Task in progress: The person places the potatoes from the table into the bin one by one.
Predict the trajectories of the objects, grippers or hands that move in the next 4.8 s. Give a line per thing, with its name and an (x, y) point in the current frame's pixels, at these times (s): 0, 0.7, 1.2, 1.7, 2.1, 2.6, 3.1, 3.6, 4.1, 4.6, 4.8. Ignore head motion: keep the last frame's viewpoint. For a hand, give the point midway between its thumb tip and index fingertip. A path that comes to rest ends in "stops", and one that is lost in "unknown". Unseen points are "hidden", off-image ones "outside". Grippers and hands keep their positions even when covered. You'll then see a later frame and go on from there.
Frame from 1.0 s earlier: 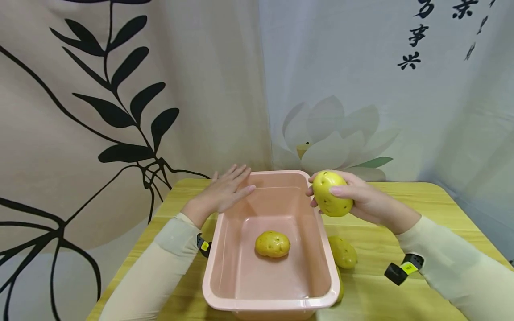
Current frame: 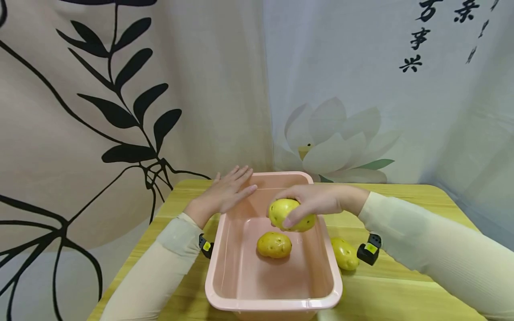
yellow potato: (292, 215) (274, 225) (258, 234) (253, 244) (255, 240) (251, 283) stops
right hand: (273, 221) (254, 233) (239, 242) (237, 251) (241, 248) stops

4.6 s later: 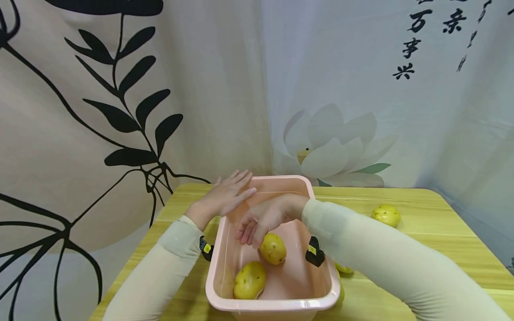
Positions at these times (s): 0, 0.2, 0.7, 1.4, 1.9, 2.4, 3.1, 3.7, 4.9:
right hand: (241, 243) (241, 245) (246, 247) (261, 242) (289, 230) (319, 228) (353, 219) (367, 222) (352, 234)

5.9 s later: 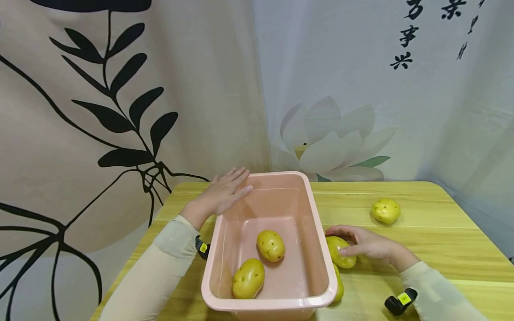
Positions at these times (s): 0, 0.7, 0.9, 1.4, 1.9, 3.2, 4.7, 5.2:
yellow potato: (341, 252) (340, 251) (341, 251) (354, 251) (357, 253) (354, 240) (358, 217) (354, 207)
right hand: (328, 241) (324, 247) (326, 247) (342, 245) (342, 248) (338, 237) (342, 206) (339, 196)

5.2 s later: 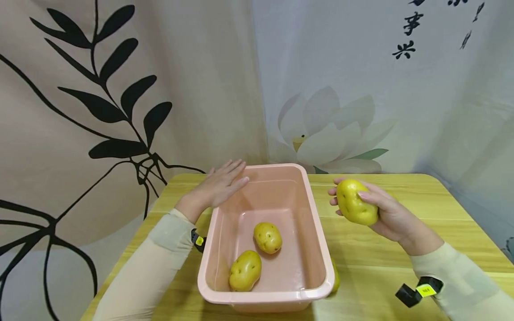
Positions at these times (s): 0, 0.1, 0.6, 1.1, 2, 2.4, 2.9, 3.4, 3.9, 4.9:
yellow potato: (357, 202) (355, 201) (340, 194) (320, 193) (289, 205) (274, 211) (261, 218) (253, 224) (253, 230) (282, 266)
right hand: (339, 190) (337, 188) (320, 182) (297, 187) (266, 208) (252, 216) (240, 224) (233, 229) (235, 236) (233, 231)

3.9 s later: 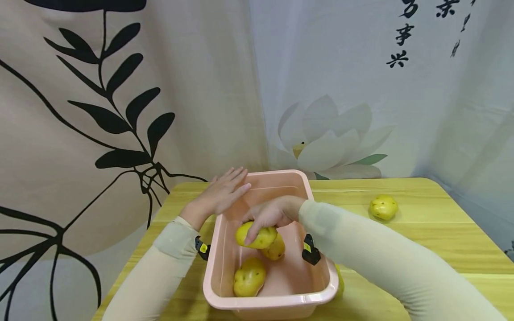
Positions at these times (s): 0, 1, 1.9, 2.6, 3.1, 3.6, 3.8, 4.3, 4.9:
yellow potato: (256, 235) (285, 269) stops
right hand: (238, 241) (236, 236) (238, 229) (274, 226) (313, 224) (340, 225) (347, 229) (346, 239) (326, 256)

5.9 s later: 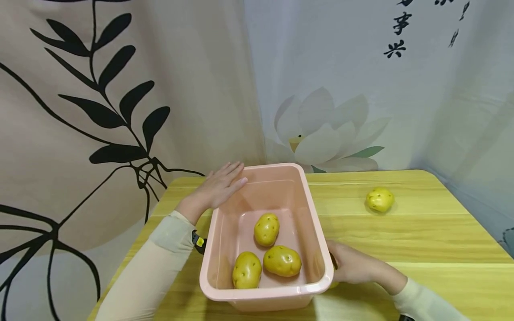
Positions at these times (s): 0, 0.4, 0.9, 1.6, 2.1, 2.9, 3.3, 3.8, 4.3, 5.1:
yellow potato: (332, 267) (335, 260) (344, 255) (352, 245) (354, 245) (342, 244) (342, 243) (342, 244) (343, 243) (347, 230)
right hand: (307, 262) (318, 251) (330, 246) (340, 234) (343, 237) (326, 246) (327, 245) (327, 244) (327, 244) (329, 229)

